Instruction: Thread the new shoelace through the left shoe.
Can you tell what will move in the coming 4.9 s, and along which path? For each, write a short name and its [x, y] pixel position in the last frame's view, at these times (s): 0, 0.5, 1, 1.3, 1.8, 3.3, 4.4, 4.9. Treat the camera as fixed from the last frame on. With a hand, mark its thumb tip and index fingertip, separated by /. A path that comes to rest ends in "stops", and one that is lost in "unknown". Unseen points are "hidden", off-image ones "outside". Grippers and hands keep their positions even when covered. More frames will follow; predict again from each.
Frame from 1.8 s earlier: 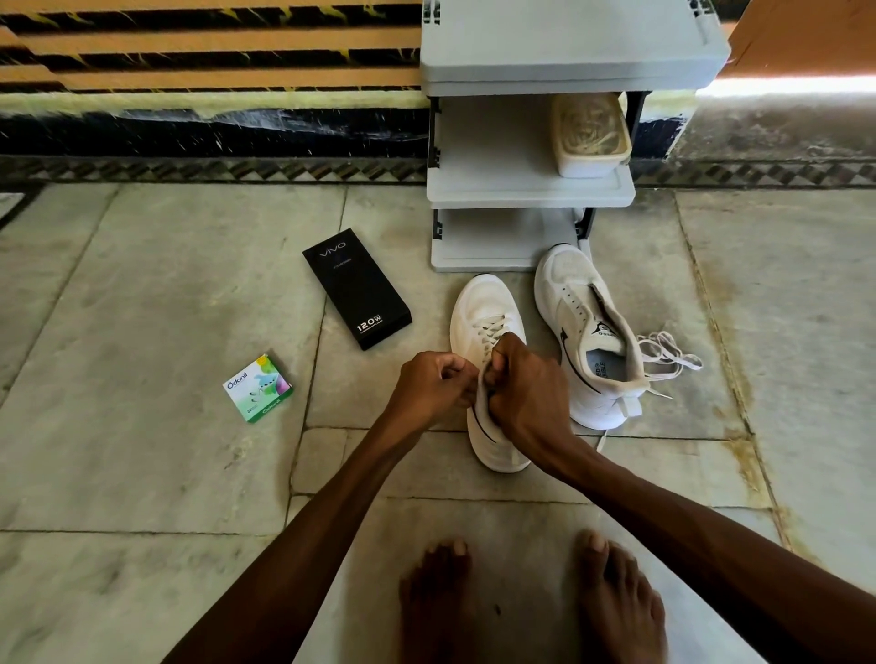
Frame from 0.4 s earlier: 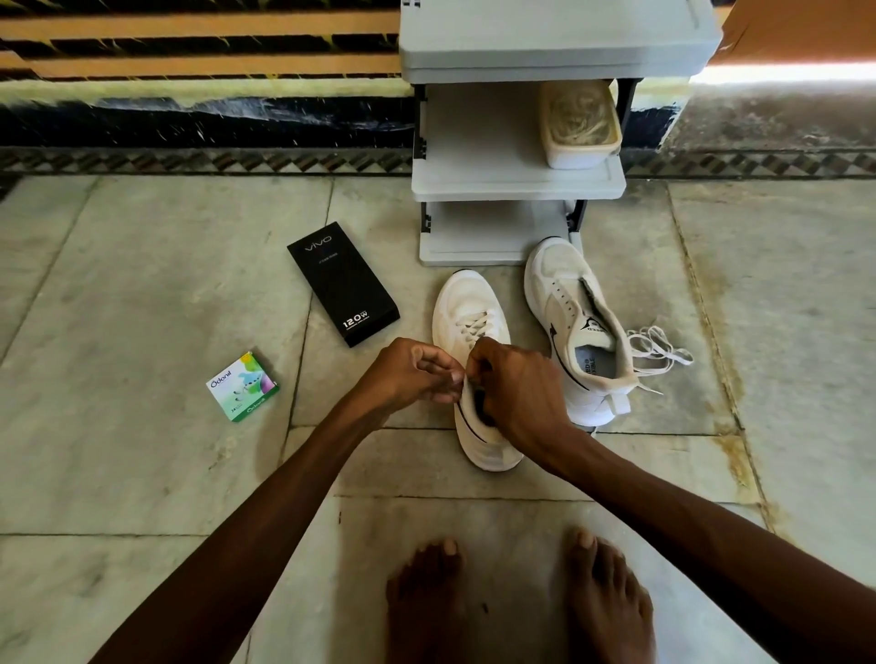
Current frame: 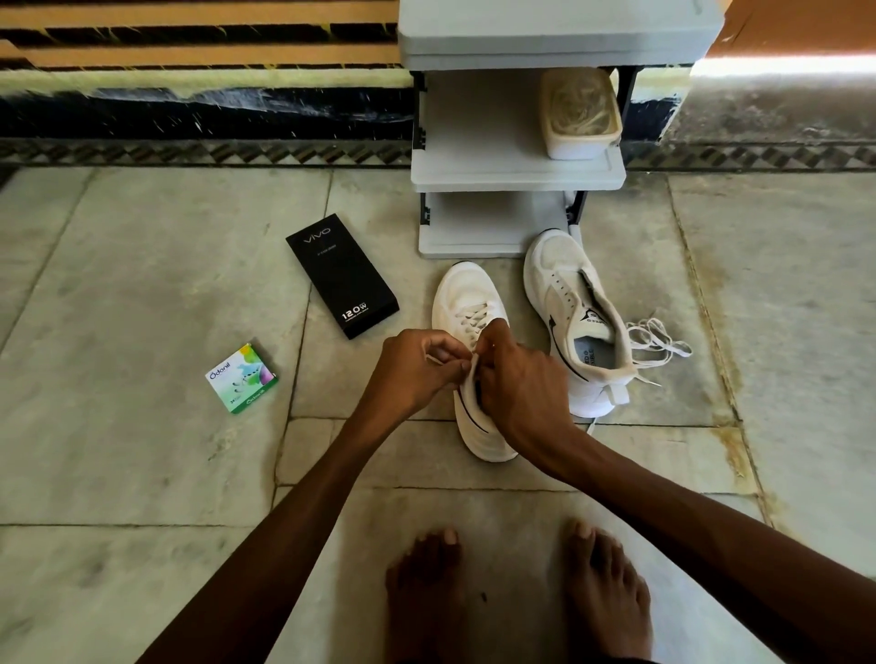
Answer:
white sneaker: [474, 360] [473, 359] [475, 365] [478, 367] [484, 366] [487, 368] [498, 379] [498, 379]
left hand: [468, 364]/[468, 355] [467, 365]/[465, 361] [461, 367]/[464, 360] [466, 362]/[463, 360] [453, 360]/[455, 360] [436, 263]/[442, 246] [460, 249]/[490, 262] [446, 189]/[452, 194]
right hand: [481, 355]/[483, 339] [487, 353]/[495, 341] [484, 355]/[495, 340] [481, 353]/[489, 335] [475, 367]/[478, 337] [499, 396]/[522, 345] [513, 331]/[511, 361] [563, 225]/[530, 206]

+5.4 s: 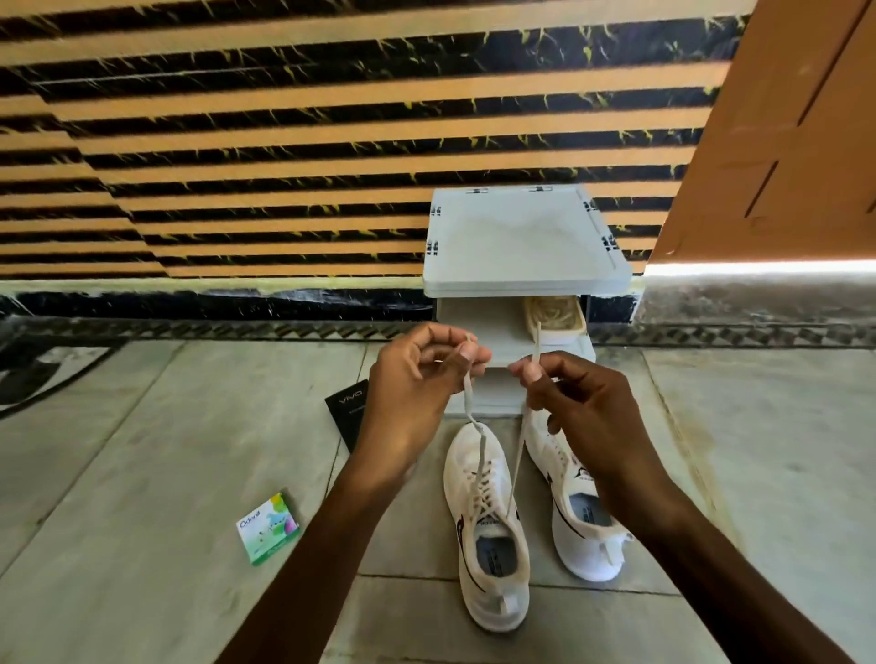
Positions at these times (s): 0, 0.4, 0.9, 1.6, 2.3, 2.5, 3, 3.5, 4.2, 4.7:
white shoelace: [485, 472] [487, 469] [486, 469] [487, 466] [474, 474] [469, 476] [469, 477] [474, 480] [473, 478] [474, 491]
left hand: [474, 343]/[474, 341] [483, 337]/[493, 326] [494, 345]/[498, 336] [494, 349]/[496, 340] [456, 361]/[464, 354] [460, 358]/[468, 350] [478, 355]/[485, 350] [480, 358]/[486, 353] [462, 354]/[471, 351] [455, 428]/[457, 429]
right hand: [527, 365]/[511, 369] [541, 350]/[517, 359] [534, 340]/[513, 357] [522, 343]/[503, 362] [493, 355]/[475, 374] [495, 354]/[477, 364] [514, 356]/[495, 365] [505, 361]/[492, 364] [508, 366]/[496, 362] [494, 459]/[487, 448]

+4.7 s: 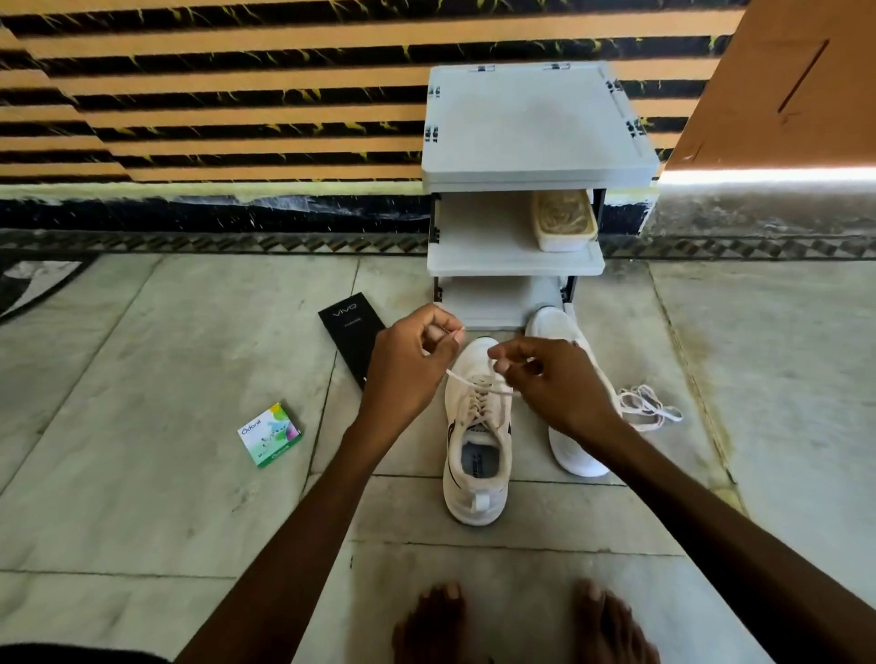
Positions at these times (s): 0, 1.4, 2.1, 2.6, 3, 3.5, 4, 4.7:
left hand: [458, 329]/[460, 330] [464, 359]/[470, 342] [467, 383]/[472, 372] [502, 403]/[488, 390] [489, 390]/[492, 386] [488, 394]/[481, 386] [423, 406]/[402, 397] [483, 421]/[474, 407]
right hand: [499, 360]/[491, 351] [482, 397]/[478, 408] [485, 369]/[490, 396] [491, 384]/[488, 380] [491, 385]/[489, 384] [485, 387]/[484, 385] [518, 396]/[523, 414] [492, 431]/[497, 410]

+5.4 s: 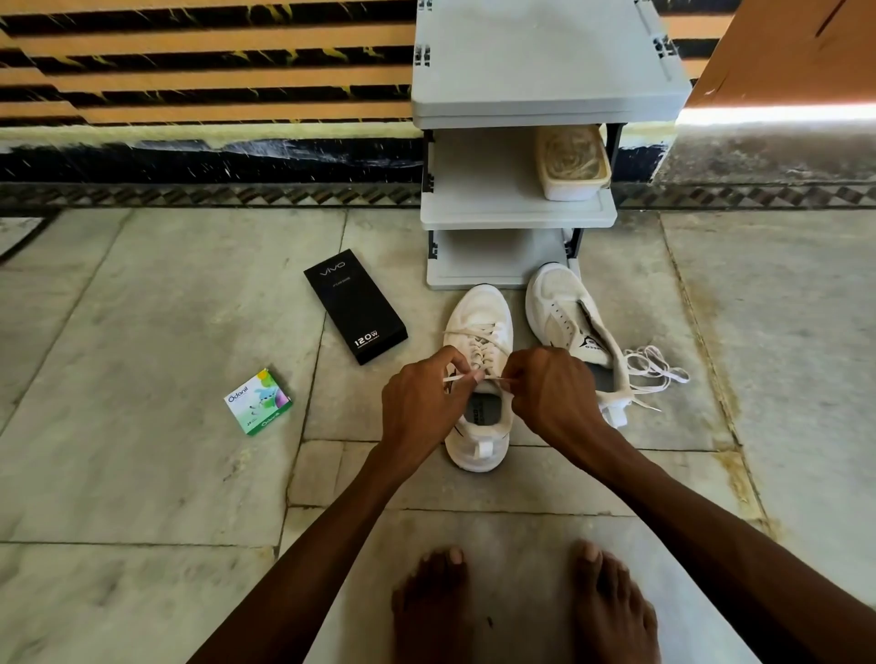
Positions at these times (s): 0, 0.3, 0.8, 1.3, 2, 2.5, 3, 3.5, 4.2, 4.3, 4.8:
white shoelace: [479, 363] [481, 357] [484, 344] [485, 343] [490, 345] [487, 345] [488, 351] [484, 346] [485, 342] [482, 342] [479, 352]
left hand: [480, 366]/[465, 366] [466, 359]/[458, 360] [465, 341]/[480, 345] [477, 338]/[475, 326] [487, 354]/[496, 325] [485, 364]/[497, 328] [474, 370]/[509, 335] [482, 369]/[497, 300] [491, 337]/[484, 344] [474, 327]/[468, 331] [453, 329]/[462, 332]
right hand: [509, 383]/[505, 375] [512, 385]/[511, 375] [525, 338]/[512, 348] [507, 324]/[495, 327] [502, 356]/[484, 345] [497, 351]/[505, 330] [491, 361]/[521, 324] [486, 370]/[489, 351] [500, 356]/[493, 362] [507, 371]/[494, 361] [502, 387]/[501, 375]

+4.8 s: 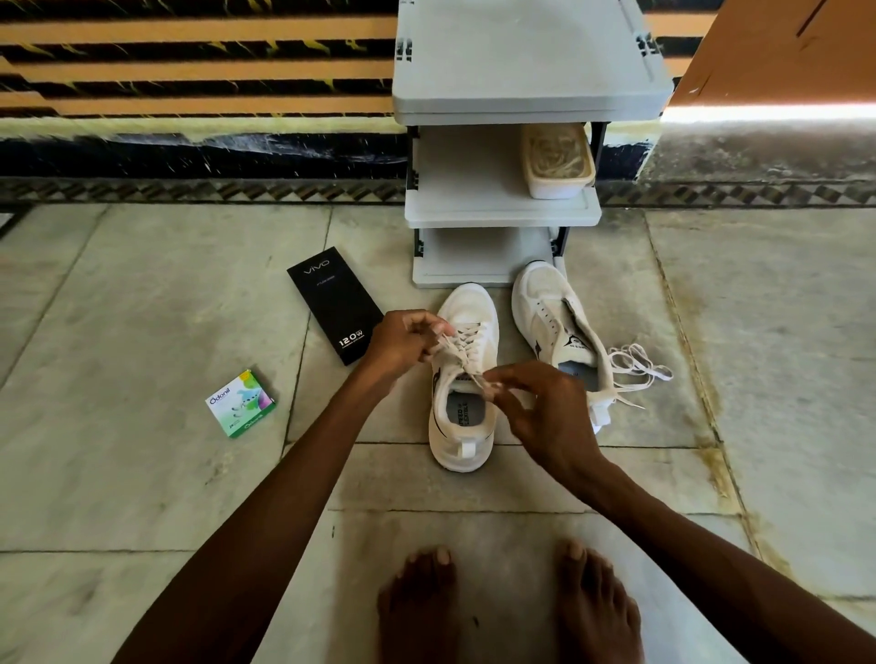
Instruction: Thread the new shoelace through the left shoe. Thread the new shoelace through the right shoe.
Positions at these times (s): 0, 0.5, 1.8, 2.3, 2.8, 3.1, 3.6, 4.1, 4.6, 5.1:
white sneaker: [464, 378] [464, 378] [463, 378] [462, 376] [453, 349] stops
white sneaker: [563, 348] [563, 348] [563, 348] [563, 348] [563, 348] [563, 348] [563, 348] [566, 350] [550, 384] [560, 394]
white shoelace: [464, 353] [464, 350] [461, 353] [464, 354] [455, 322] stops
left hand: [438, 330]/[448, 333] [445, 328]/[436, 334] [440, 327]/[427, 333] [441, 353]/[436, 359] [441, 353]/[439, 330] [441, 355]/[435, 325] [449, 352]/[425, 307] [555, 346]/[543, 329] [545, 396]/[539, 349] [576, 375]/[568, 356]
right hand: [487, 389]/[485, 377] [489, 333]/[474, 356] [477, 368]/[473, 404] [464, 386]/[485, 355] [454, 349]/[471, 316] [455, 350]/[472, 314] [467, 355]/[477, 329] [582, 340]/[588, 321] [579, 388]/[574, 358] [640, 392]/[633, 393]

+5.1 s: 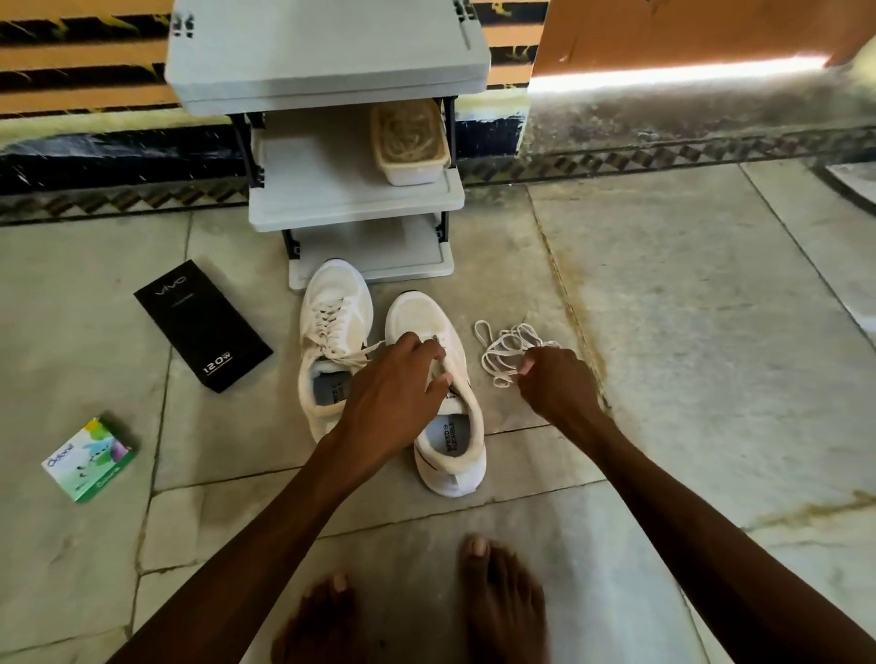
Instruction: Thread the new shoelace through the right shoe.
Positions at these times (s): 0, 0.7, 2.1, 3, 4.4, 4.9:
white shoelace: [512, 352] [434, 337] [400, 340] [465, 337] [459, 337] [417, 337]
left hand: [449, 370]/[443, 351] [425, 337]/[424, 328] [392, 350]/[389, 350] [383, 348]/[385, 354] [339, 318]/[342, 320] [404, 338]/[406, 341]
right hand: [526, 373]/[522, 374] [435, 343]/[431, 333] [410, 336]/[405, 345] [501, 324]/[499, 331] [486, 326]/[478, 333] [429, 326]/[424, 331]

